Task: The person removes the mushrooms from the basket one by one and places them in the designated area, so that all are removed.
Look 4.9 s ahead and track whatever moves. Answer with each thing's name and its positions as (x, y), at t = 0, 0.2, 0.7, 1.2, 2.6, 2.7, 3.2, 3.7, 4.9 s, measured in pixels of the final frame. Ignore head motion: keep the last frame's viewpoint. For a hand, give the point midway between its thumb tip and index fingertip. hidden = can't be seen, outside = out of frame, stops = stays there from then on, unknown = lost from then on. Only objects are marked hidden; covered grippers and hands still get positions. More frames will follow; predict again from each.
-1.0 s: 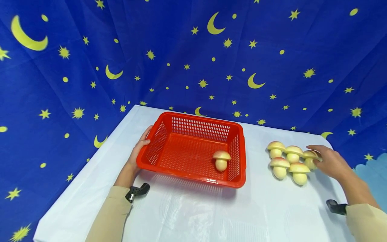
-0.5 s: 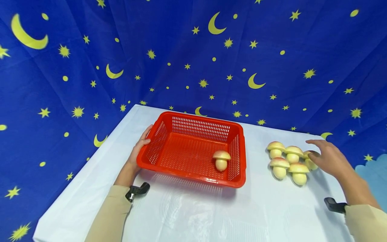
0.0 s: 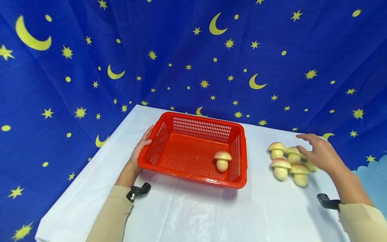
right hand: (295, 142) (291, 140) (281, 138) (271, 137) (238, 139) (235, 140) (224, 146) (220, 151) (220, 157)

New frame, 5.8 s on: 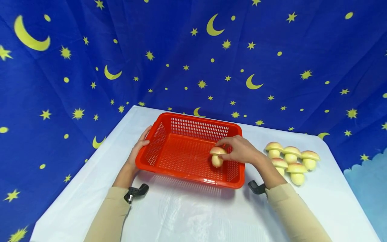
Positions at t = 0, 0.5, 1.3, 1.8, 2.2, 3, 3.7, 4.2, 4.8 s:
yellow toy mushroom with pinkish cap: (218, 156) (219, 150) (225, 144) (230, 143) (232, 144) (244, 143) (257, 147) (264, 151) (269, 154)
right hand: (216, 153) (219, 147) (226, 141) (231, 140) (234, 141) (246, 139) (258, 143) (265, 146) (269, 149)

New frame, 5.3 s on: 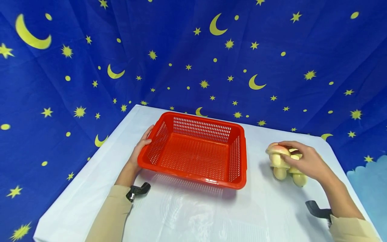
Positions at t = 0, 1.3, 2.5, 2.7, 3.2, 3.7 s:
yellow toy mushroom with pinkish cap: (278, 155) (301, 161) (323, 169) (322, 172) (319, 178) (319, 178)
right hand: (279, 150) (301, 156) (320, 165) (319, 168) (315, 174) (314, 172)

